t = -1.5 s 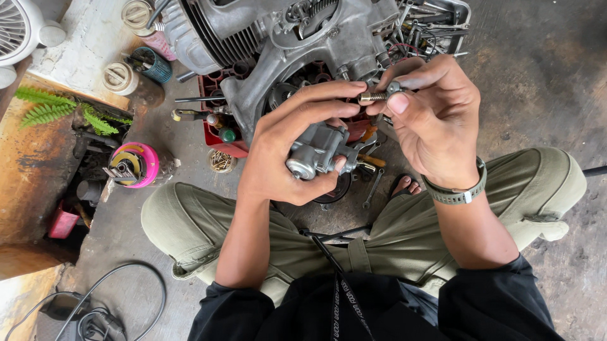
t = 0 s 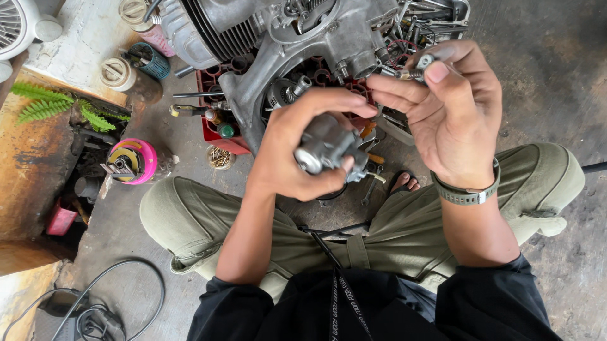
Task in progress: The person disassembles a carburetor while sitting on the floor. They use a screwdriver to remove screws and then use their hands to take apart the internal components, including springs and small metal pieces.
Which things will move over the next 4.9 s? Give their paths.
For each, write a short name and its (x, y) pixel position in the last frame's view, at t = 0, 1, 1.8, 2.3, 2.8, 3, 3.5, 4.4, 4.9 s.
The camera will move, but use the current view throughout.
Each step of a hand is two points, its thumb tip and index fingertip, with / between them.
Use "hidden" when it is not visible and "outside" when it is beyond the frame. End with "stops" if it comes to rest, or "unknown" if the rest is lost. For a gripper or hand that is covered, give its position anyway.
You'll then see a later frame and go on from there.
grey metal carburetor body: (330, 149) (303, 151) (305, 142) (305, 133) (310, 128) (307, 128) (307, 128) (315, 132) (327, 128)
brass plunger with spring and grey cap: (417, 69) (347, 154) (338, 147) (348, 130) (351, 121) (354, 119) (355, 120) (350, 126) (355, 106)
left hand: (351, 162)/(360, 104) (305, 150)/(315, 98) (309, 143)/(317, 91) (323, 129)/(315, 79) (324, 124)/(314, 80) (326, 124)/(312, 81) (325, 131)/(310, 86) (335, 129)/(314, 90) (337, 111)/(326, 87)
right hand: (434, 69)/(436, 67) (362, 162)/(371, 143) (353, 158)/(357, 146) (360, 143)/(364, 133) (362, 129)/(367, 118) (361, 126)/(368, 114) (364, 126)/(369, 114) (356, 134)/(356, 119) (361, 112)/(349, 90)

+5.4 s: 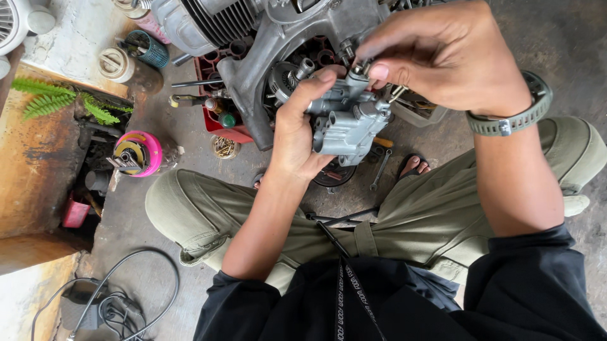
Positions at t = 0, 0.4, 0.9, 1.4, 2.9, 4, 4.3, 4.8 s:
grey metal carburetor body: (348, 118) (351, 121) (352, 121) (336, 123) (341, 127) (337, 137) (333, 129) (335, 143)
brass plunger with spring and grey cap: (361, 68) (357, 67) (359, 71) (353, 92) (377, 97) (364, 111) (382, 104) (399, 97)
left hand: (330, 79)/(345, 76) (342, 71)/(361, 74) (342, 75)/(356, 74) (320, 90)/(324, 74) (332, 102)/(335, 87) (352, 111)/(354, 114) (324, 95)/(336, 91) (363, 127)/(362, 105)
right hand: (370, 73)/(363, 56) (368, 72)/(370, 59) (370, 78)/(380, 67) (359, 91)/(357, 82) (385, 95)/(385, 74) (385, 113)/(380, 106) (407, 101)/(409, 90) (418, 93)/(408, 73)

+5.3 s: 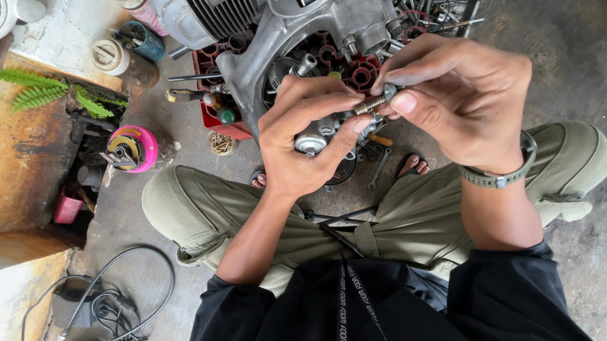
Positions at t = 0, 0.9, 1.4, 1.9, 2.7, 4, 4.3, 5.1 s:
grey metal carburetor body: (332, 134) (329, 122) (337, 121) (288, 154) (308, 176) (294, 175) (271, 166) (292, 155)
brass plunger with spring and grey cap: (376, 100) (362, 95) (343, 90) (286, 127) (323, 158) (306, 160) (272, 147) (286, 133)
left hand: (365, 119)/(358, 101) (348, 103)/(344, 91) (347, 104)/(340, 88) (286, 133)/(280, 121) (329, 165)/(324, 154) (310, 170)/(296, 155) (277, 155)/(266, 145) (291, 144)/(281, 135)
right hand: (395, 101)/(393, 79) (373, 100)/(376, 80) (361, 95)/(365, 80) (370, 103)/(371, 93) (344, 160)/(337, 144) (355, 126)/(349, 116) (346, 145)/(345, 145) (347, 148)/(347, 139)

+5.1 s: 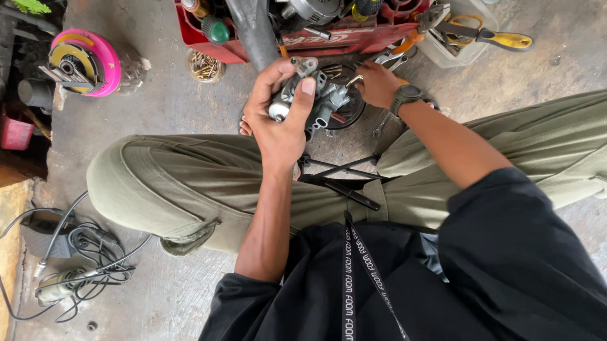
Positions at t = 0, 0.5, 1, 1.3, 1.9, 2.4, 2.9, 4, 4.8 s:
grey metal carburetor body: (308, 99) (322, 90) (327, 85) (321, 91) (315, 88) (283, 99) (188, 116) (170, 117) (213, 105)
brass plunger with spring and grey cap: (303, 65) (315, 55) (316, 44) (306, 51) (300, 52) (262, 61) (138, 88) (120, 100) (171, 85)
round black parts tray: (341, 102) (341, 102) (341, 102) (341, 102) (341, 102) (336, 97) (309, 96) (266, 96) (255, 86)
left hand: (309, 82)/(295, 67) (320, 70)/(311, 53) (321, 63)/(311, 46) (313, 66)/(300, 50) (309, 70)/(294, 54) (272, 80)/(260, 61) (162, 105)/(146, 89) (145, 113)/(127, 102) (190, 99)/(168, 83)
right hand: (356, 86)/(356, 74) (380, 68)/(379, 67) (376, 71)/(369, 71) (361, 97)/(357, 84) (354, 102)/(352, 89) (352, 100)/(352, 88) (334, 99)/(334, 85) (305, 72)/(300, 74) (358, 88)/(359, 85)

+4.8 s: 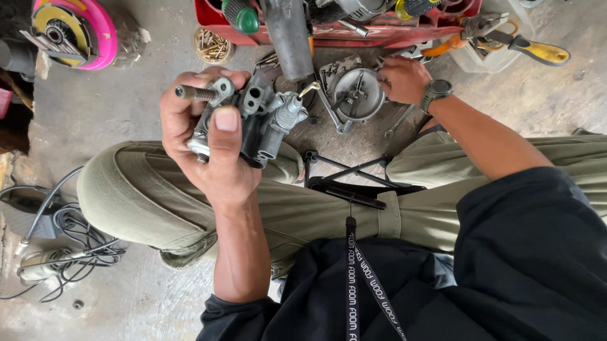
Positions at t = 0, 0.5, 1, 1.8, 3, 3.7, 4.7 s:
grey metal carburetor body: (251, 120) (258, 113) (248, 112) (252, 116) (281, 123) (379, 176) (339, 160)
brass plunger with spring and grey cap: (204, 93) (210, 84) (200, 83) (217, 86) (276, 89) (415, 161) (334, 131)
left hand: (226, 112)/(200, 90) (232, 105)/(210, 81) (222, 103)/(203, 80) (234, 106)/(214, 81) (284, 108)/(270, 84) (414, 170)/(407, 148) (351, 143)/(340, 123)
right hand: (377, 83)/(378, 80) (361, 99)/(367, 88) (352, 87)/(357, 82) (329, 57)/(322, 61) (346, 108)/(348, 108) (424, 168)/(437, 139) (462, 104)/(454, 100)

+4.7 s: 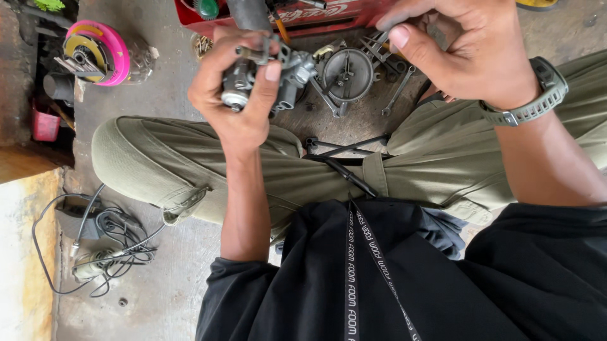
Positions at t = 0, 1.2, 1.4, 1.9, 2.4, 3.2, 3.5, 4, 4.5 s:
grey metal carburetor body: (268, 83) (244, 82) (252, 88) (283, 95) (281, 97) (288, 91) (288, 93) (283, 90) (282, 89)
brass plunger with spring and grey cap: (256, 54) (252, 61) (274, 70) (322, 97) (327, 101) (335, 95) (340, 94) (332, 90) (331, 85)
left hand: (277, 66)/(258, 45) (267, 72)/(242, 59) (281, 79)/(257, 68) (317, 101)/(310, 95) (319, 105)/(312, 96) (325, 97)/(320, 92) (327, 98)/(324, 98) (321, 94)/(313, 93) (321, 90)/(312, 88)
right hand: (393, 26)/(387, 25) (328, 83)/(325, 75) (347, 62)/(339, 52) (367, 89)/(375, 54) (353, 95)/(358, 73) (344, 87)/(348, 74) (345, 84)/(347, 73) (339, 90)/(338, 68) (342, 81)/(337, 65)

